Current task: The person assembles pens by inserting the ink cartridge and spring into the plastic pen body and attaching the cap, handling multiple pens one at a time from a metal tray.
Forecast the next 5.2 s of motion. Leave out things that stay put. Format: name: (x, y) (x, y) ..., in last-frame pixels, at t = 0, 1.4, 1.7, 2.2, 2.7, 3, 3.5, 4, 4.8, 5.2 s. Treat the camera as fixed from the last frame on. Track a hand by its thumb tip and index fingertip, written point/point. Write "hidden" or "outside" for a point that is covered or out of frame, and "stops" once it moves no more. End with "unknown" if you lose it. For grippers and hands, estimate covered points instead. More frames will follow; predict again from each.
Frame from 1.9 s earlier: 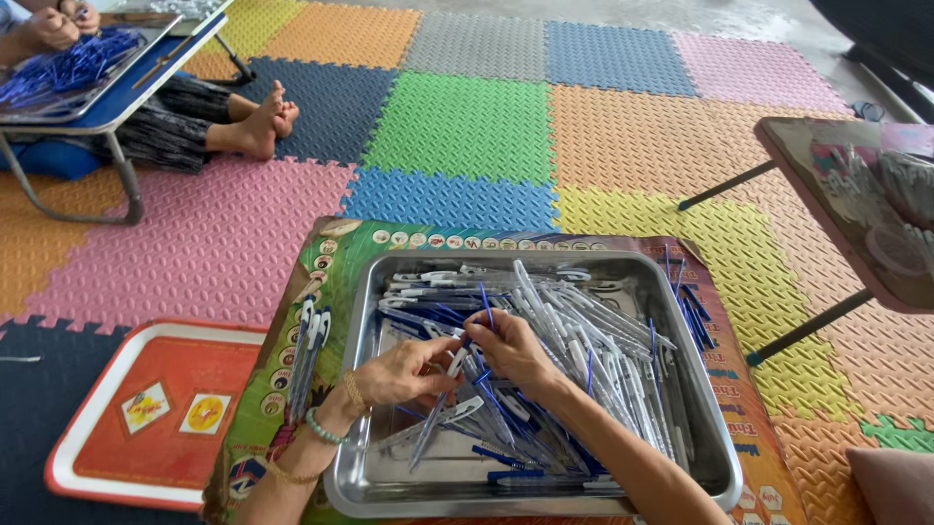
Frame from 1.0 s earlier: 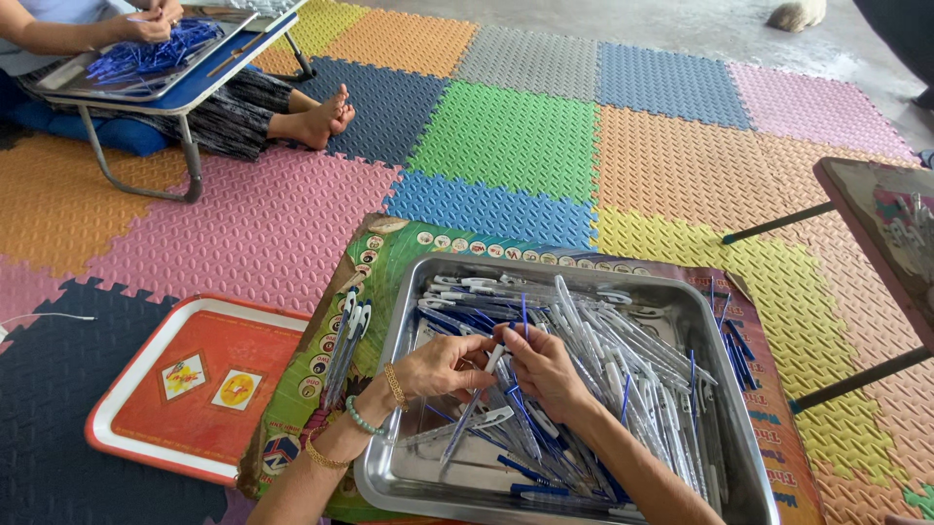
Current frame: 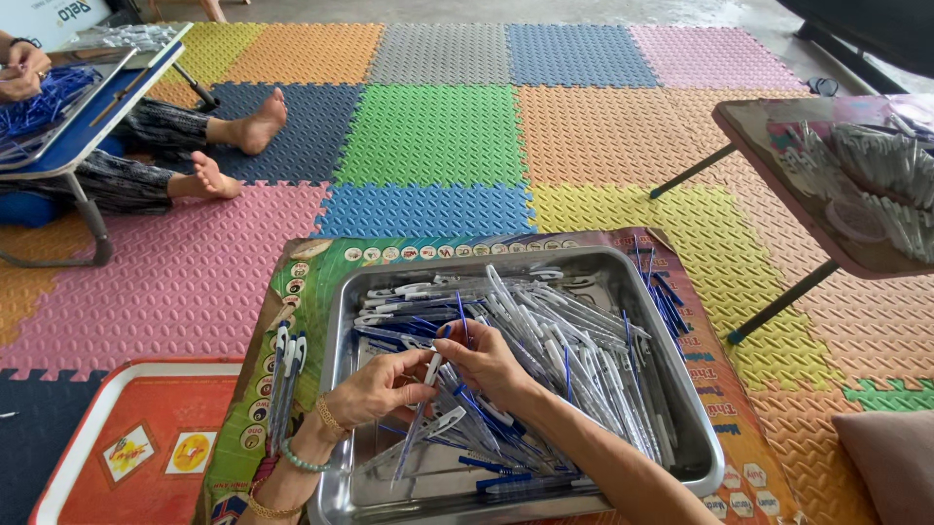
clear pen with white clip: (420, 408) (416, 422) (412, 422) (414, 422) (407, 421) (405, 419) (408, 421) (420, 417) (498, 371) (504, 364)
blue ink cartridge: (463, 316) (468, 315) (465, 317) (486, 302) (482, 300) (476, 308) (463, 320) (462, 320) (345, 506) (367, 454)
left hand: (439, 393)/(446, 378) (433, 403)/(449, 364) (431, 404)/(450, 361) (429, 410)/(448, 356) (428, 405)/(445, 362) (427, 403)/(445, 363) (429, 401)/(439, 363) (446, 399)/(442, 363) (519, 358)/(517, 328) (519, 352)/(515, 324)
right hand: (437, 341)/(442, 342) (443, 344)/(459, 343) (442, 349)/(459, 345) (464, 329)/(471, 330) (455, 329)/(460, 326) (448, 339)/(456, 335) (439, 350)/(447, 349) (445, 347)/(452, 351) outside/(335, 495) (411, 416)/(384, 420)

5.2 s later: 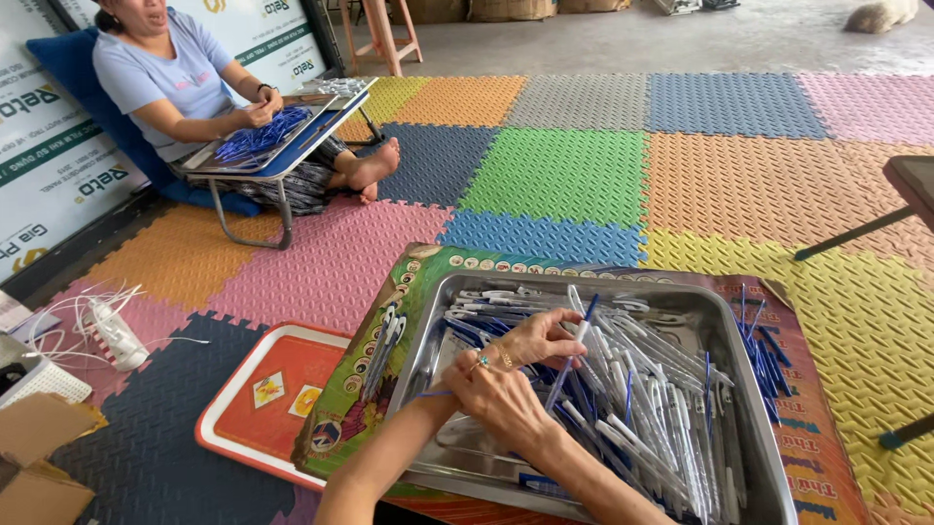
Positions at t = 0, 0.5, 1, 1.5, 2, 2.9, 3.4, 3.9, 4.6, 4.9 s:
clear pen with white clip: (569, 360) (525, 370) (525, 387) (523, 389) (523, 389) (520, 390) stops
blue ink cartridge: (436, 394) (571, 293) (568, 303) (572, 308) (571, 311) stops
left hand: (584, 350)/(587, 328) (542, 347)/(542, 326) (543, 366)/(547, 344) (542, 371)/(544, 349) stops
right hand: (477, 376)/(454, 370) (561, 298)/(562, 290) (554, 309)/(543, 322) (551, 314)/(537, 321) (550, 317)/(539, 328) (546, 320)/(540, 333) (545, 318)/(536, 328) (538, 324)/(539, 333) stops

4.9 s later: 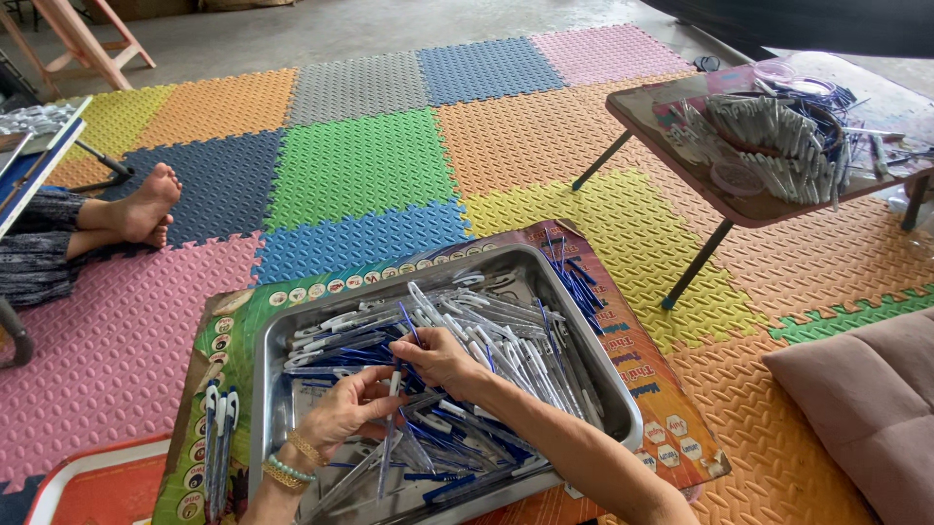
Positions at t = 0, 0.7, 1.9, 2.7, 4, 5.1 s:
blue ink cartridge: (410, 324) (408, 324) (415, 314) (423, 308) (425, 308) (407, 326)
left hand: (403, 398)/(404, 373) (397, 398)/(399, 369) (407, 394)/(411, 368) (409, 400)/(411, 366) (395, 377)/(411, 373) (385, 368)/(396, 354)
right hand: (390, 342)/(400, 353) (393, 341)/(398, 354) (402, 333)/(405, 339) (402, 323)/(415, 336) (414, 314)/(417, 335) (396, 344)/(395, 346)

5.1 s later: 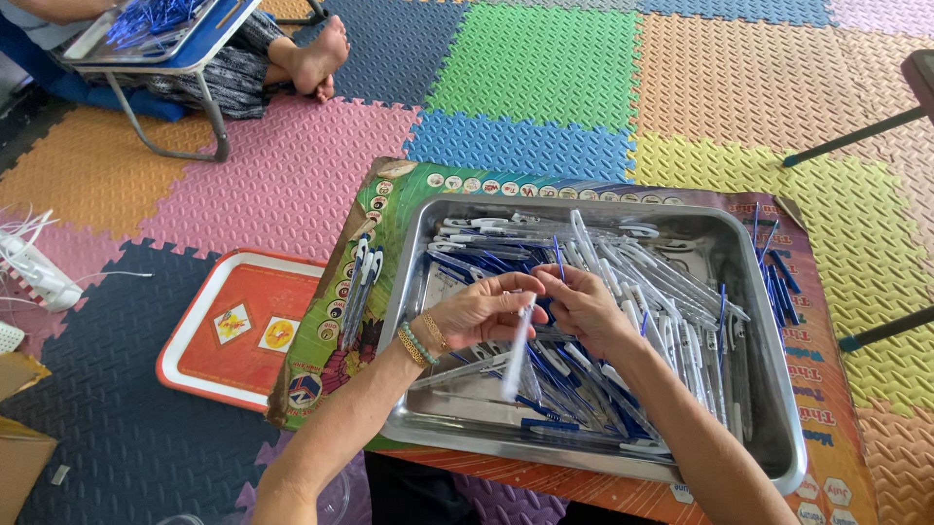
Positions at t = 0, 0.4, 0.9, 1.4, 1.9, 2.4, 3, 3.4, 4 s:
clear pen with white clip: (518, 347) (529, 368) (510, 327) (522, 343) hidden hidden hidden hidden hidden
blue ink cartridge: (560, 261) (595, 244) (572, 252) (562, 252) hidden hidden hidden hidden hidden
blue ink cartridge: hidden (581, 242) (559, 246) (534, 284) hidden hidden hidden hidden hidden
left hand: (529, 297)/(542, 286) (535, 340)/(540, 300) (521, 292)/(534, 285) (523, 292)/(530, 275) (460, 230)/(467, 215) (415, 213)/(416, 198) (377, 259)/(370, 250) (384, 277)/(371, 272) (391, 277)/(377, 270)
right hand: (543, 274)/(538, 276) (564, 256)/(577, 251) (543, 279)/(554, 265) (550, 269)/(551, 271) (496, 345)/(499, 322) (536, 334)/(520, 340) (491, 421)/(494, 402) (516, 360)/(534, 348) (512, 379)/(523, 367)

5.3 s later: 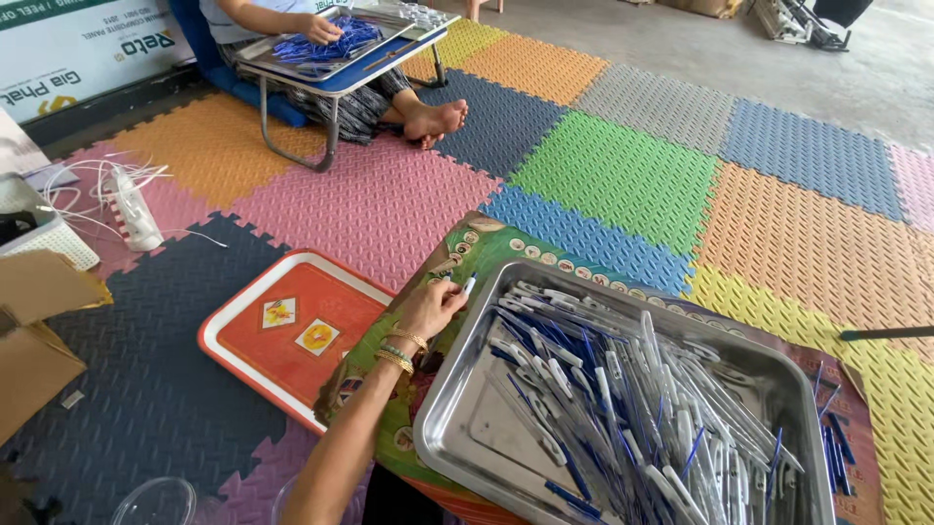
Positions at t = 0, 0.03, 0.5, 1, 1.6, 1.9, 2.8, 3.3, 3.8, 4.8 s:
clear pen with white clip: (464, 292) (465, 291) (466, 291) (465, 291) (579, 355) (578, 391) (568, 382) (572, 386) stops
blue ink cartridge: hidden hidden hidden hidden (704, 376) (674, 383) (669, 389) (659, 389) stops
left hand: (469, 296)/(461, 292) (468, 296)/(461, 292) (466, 299)/(462, 293) (467, 294)/(466, 290) (589, 328)/(598, 293) (592, 376)/(605, 334) (579, 380)/(600, 336) (580, 384)/(600, 340) (586, 394)/(605, 355) (594, 372)/(598, 361)

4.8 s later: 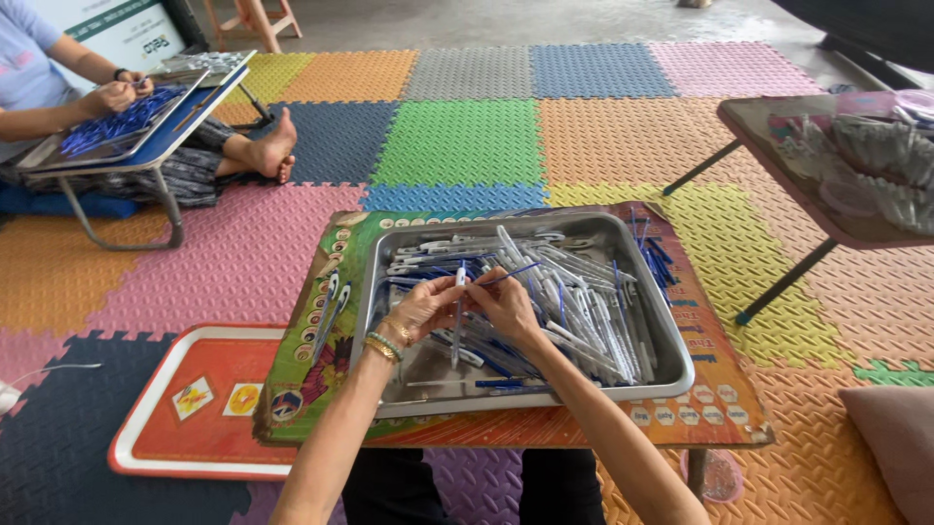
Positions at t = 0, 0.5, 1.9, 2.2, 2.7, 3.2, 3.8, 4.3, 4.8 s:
clear pen with white clip: (458, 312) (460, 328) (471, 332) (467, 332) (464, 334) (464, 336) stops
blue ink cartridge: (509, 274) (512, 260) (523, 256) (516, 253) (514, 255) (513, 255) (507, 258) (514, 256) (522, 255)
left hand: (467, 289)/(469, 281) (475, 303)/(479, 291) (486, 310)/(491, 283) (482, 311)/(490, 284) (481, 315)/(488, 288) (481, 316)/(490, 295) (479, 314)/(488, 290) (479, 320)/(489, 292) (478, 321)/(490, 303)
right hand: (471, 283)/(473, 286) (488, 272)/(482, 279) (487, 267)/(488, 269) (485, 269)/(486, 270) (484, 271)/(488, 274) (485, 274)/(492, 278) (484, 273)/(484, 271) (490, 273)/(494, 272) (500, 264)/(502, 273)

